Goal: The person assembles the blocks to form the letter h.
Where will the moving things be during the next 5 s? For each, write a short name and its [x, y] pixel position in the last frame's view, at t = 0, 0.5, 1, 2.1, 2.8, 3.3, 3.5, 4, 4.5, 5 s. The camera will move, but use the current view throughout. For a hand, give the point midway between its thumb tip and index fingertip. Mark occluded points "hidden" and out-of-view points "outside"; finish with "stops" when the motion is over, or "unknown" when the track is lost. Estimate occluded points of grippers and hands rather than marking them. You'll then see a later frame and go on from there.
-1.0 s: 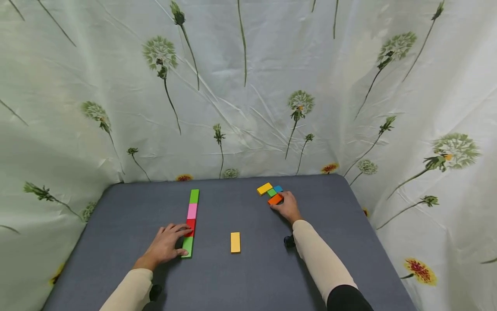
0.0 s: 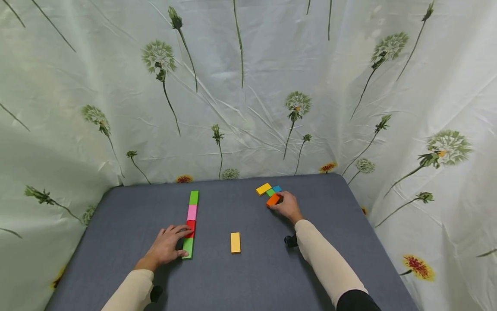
orange rectangular block: [273, 200] [255, 210] [238, 220] [235, 224] [234, 225] [235, 229] stops
right hand: [271, 202] [253, 212] [235, 221] [232, 225] [227, 236] [228, 241] [228, 243] [228, 243] [241, 216] [257, 194]

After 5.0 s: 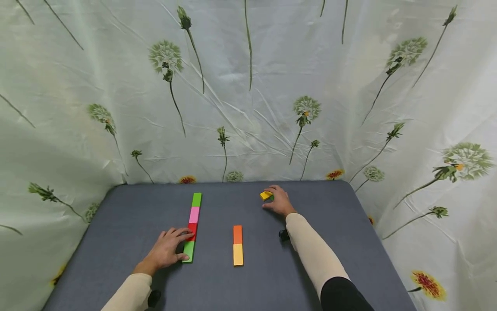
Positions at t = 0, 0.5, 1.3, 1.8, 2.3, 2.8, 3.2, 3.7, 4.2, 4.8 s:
bright yellow rectangular block: [266, 194] [265, 195] [264, 196] [260, 197] [250, 201] [236, 207] [225, 210] [214, 215] [207, 218] [205, 219]
right hand: [261, 199] [263, 197] [263, 198] [258, 199] [248, 202] [234, 209] [223, 213] [212, 218] [206, 222] [203, 222]

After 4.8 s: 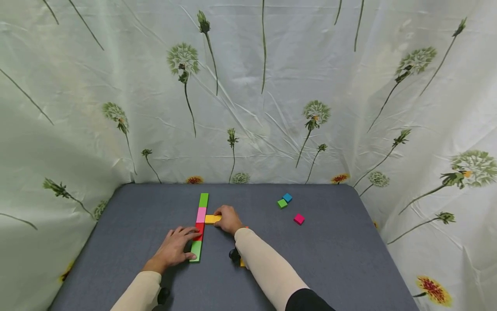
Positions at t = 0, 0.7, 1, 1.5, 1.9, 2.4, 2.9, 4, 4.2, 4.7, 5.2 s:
small green square block: [282, 203] [282, 203] [282, 203] [282, 203] [282, 203] [282, 204] [283, 205] [271, 208] [264, 210] [246, 213] [238, 214]
right hand: [211, 222] [210, 221] [210, 221] [234, 212] [262, 205] [274, 206] [280, 206] [269, 210] [261, 212] [244, 216] [235, 218]

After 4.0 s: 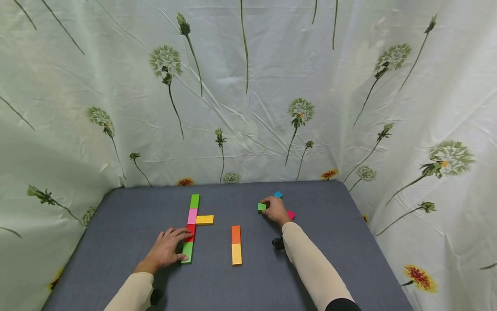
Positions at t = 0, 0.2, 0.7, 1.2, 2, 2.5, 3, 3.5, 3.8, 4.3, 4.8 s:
small green square block: [262, 206] [254, 208] [237, 212] [229, 214] [220, 219] stops
right hand: [260, 208] [252, 211] [234, 215] [226, 217] [216, 222] [215, 221] [214, 221] [233, 209] [257, 207] [280, 212] [287, 216]

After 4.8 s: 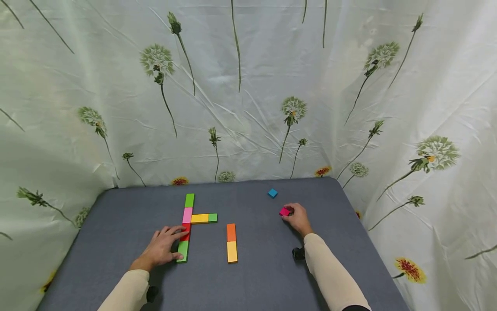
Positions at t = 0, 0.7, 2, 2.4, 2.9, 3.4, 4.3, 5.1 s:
small magenta square block: [285, 212] [284, 213] [244, 213] [232, 213] [224, 215] stops
right hand: [282, 213] [282, 215] [241, 215] [229, 216] [220, 218] stops

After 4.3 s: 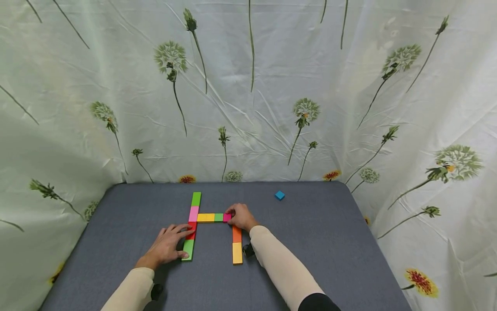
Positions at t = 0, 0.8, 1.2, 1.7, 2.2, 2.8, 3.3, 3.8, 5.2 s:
small blue square block: [280, 195] [280, 195] [280, 195] [280, 195] [279, 196] [282, 199] [279, 201] [265, 209] [239, 217]
right hand: [224, 220] [224, 219] [246, 207] [275, 195] [275, 197] [277, 199] [275, 203] [261, 211] [234, 220]

